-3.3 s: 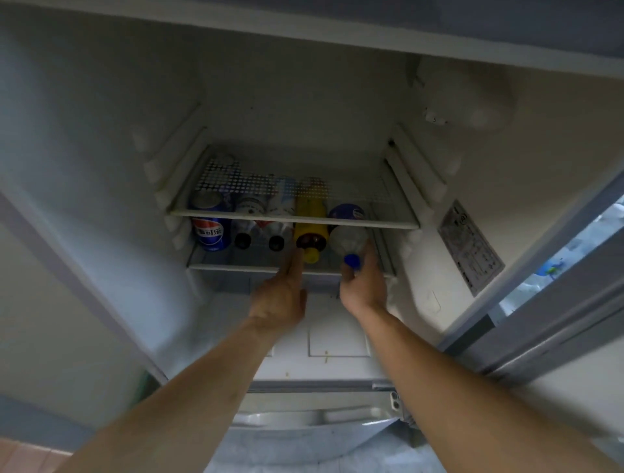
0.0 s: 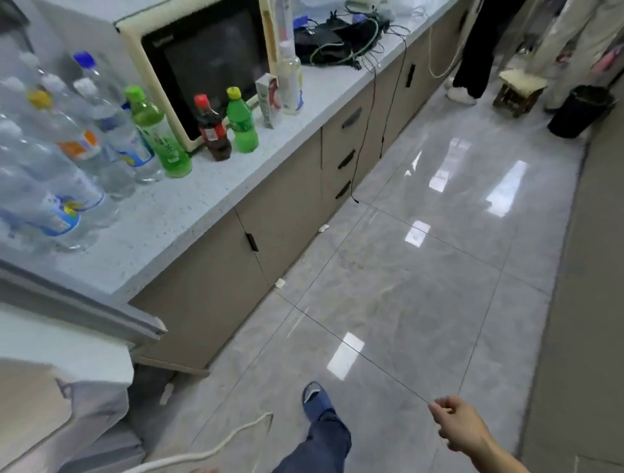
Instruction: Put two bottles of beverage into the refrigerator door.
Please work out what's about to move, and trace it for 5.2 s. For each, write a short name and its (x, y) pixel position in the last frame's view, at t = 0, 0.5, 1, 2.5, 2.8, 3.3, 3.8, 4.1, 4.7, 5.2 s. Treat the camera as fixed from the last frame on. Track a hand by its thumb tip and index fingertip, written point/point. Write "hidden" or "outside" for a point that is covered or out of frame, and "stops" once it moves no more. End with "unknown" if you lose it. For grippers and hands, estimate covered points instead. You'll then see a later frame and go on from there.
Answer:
small cola bottle with red cap: (213, 130) (213, 130) (213, 130) (222, 194) (233, 326) outside outside outside outside outside
small green soda bottle with yellow cap: (241, 122) (241, 122) (241, 122) (252, 163) (247, 244) outside outside outside outside outside

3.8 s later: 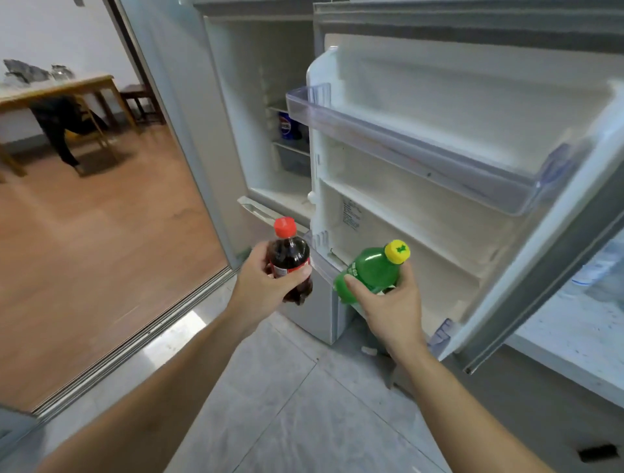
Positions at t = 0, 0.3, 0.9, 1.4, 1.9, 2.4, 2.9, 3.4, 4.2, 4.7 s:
small cola bottle with red cap: (290, 263) (314, 227) (338, 242) (331, 245) (321, 236) stops
small green soda bottle with yellow cap: (371, 272) (370, 246) (353, 254) (352, 256) (344, 255) stops
left hand: (311, 270)/(294, 246) (328, 232)/(315, 208) (333, 243)/(337, 222) (324, 238)/(328, 218) (331, 257)/(326, 233) outside/(430, 451) outside outside/(416, 470) outside outside
right hand: (346, 279)/(373, 259) (341, 249)/(372, 226) (332, 255)/(353, 245) (333, 253)/(355, 251) (366, 306)/(382, 301) outside outside outside outside outside

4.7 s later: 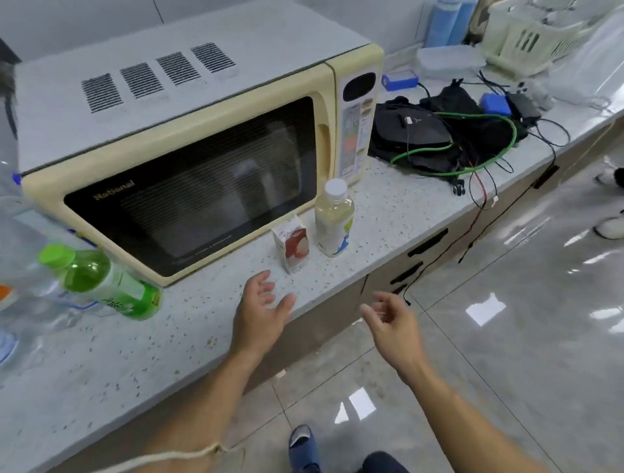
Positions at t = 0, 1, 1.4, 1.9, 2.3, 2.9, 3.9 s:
small white and red drink carton: (292, 244) (205, 464) outside hidden hidden outside outside
pale yellow drink bottle with white cap: (334, 218) (271, 307) outside hidden hidden outside outside
left hand: (293, 293)/(272, 270) outside/(193, 444) outside unknown
right hand: (362, 306)/(371, 295) (255, 323)/(265, 291) outside unknown

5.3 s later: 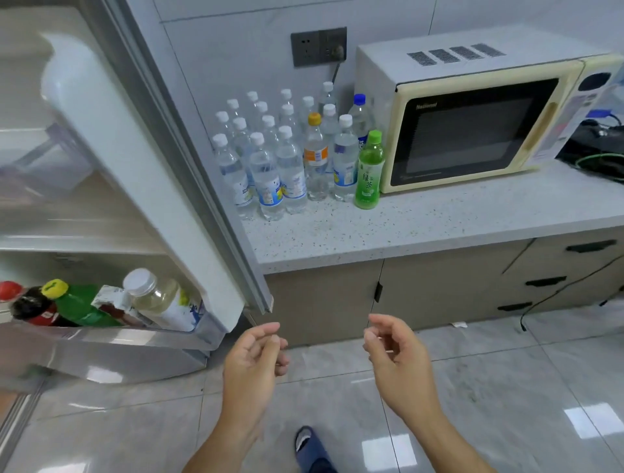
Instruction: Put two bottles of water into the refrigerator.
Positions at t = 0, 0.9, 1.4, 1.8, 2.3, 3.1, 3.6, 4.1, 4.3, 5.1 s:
clear water bottle with bright blue lemon label: (266, 178) (266, 178) (264, 179) (275, 181) (292, 196) (306, 240) (328, 348) outside outside outside
clear water bottle with pale lemon label: (292, 172) (292, 172) (289, 171) (302, 175) (325, 199) (375, 235) (379, 312) (290, 429) outside outside
left hand: (274, 341)/(278, 328) (268, 172)/(249, 165) (265, 143)/(250, 139) (280, 152)/(278, 146) (310, 175)/(287, 169) (319, 227)/(308, 220) (323, 323)/(342, 317) outside outside outside
right hand: (368, 335)/(366, 322) (311, 169)/(313, 161) (279, 140)/(281, 133) (299, 150)/(301, 144) (322, 182)/(326, 165) (366, 223)/(371, 217) (379, 280)/(366, 294) (256, 434)/(255, 433) outside outside

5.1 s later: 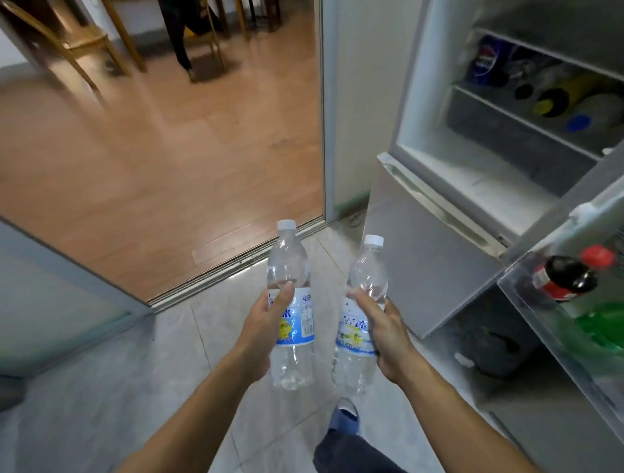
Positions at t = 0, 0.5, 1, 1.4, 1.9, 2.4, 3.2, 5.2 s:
clear water bottle with bright blue lemon label: (291, 307) (361, 151) (448, 45) outside outside outside outside hidden
clear water bottle with pale lemon label: (361, 314) (421, 176) (512, 48) outside outside outside outside hidden
left hand: (290, 287)/(296, 290) (369, 137)/(370, 143) (455, 47)/(453, 38) outside outside outside outside (371, 340)/(379, 332)
right hand: (351, 292)/(350, 292) (418, 153)/(421, 166) (510, 28)/(522, 41) outside outside outside outside outside

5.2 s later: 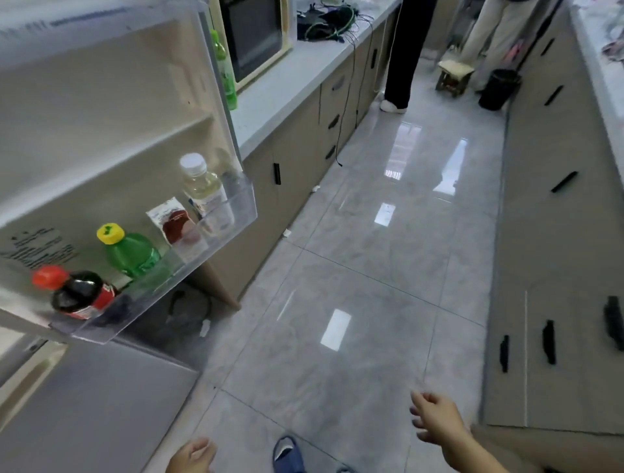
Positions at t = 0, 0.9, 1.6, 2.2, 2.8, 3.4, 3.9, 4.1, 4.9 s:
clear water bottle with white cap and lemon label: hidden hidden hidden (125, 115) (125, 115) (118, 111) (188, 98) (197, 104) (256, 142)
clear water bottle with white cap and pale blue label: hidden hidden hidden (138, 93) (138, 93) (137, 95) (197, 91) (209, 91) (240, 119)
left hand: (222, 450)/(210, 445) (285, 299)/(284, 301) (291, 232)/(296, 230) (287, 179)/(288, 181) (209, 122)/(200, 122) (104, 72)/(88, 86) (172, 64)/(168, 60) (194, 65)/(174, 77) (262, 101)/(249, 128)
right hand: (411, 395)/(411, 408) (460, 357)/(461, 364) (410, 199)/(412, 206) (366, 156)/(372, 158) (240, 88)/(236, 91) (124, 65)/(108, 55) (182, 55)/(171, 48) (198, 57)/(184, 51) (251, 102)/(240, 92)

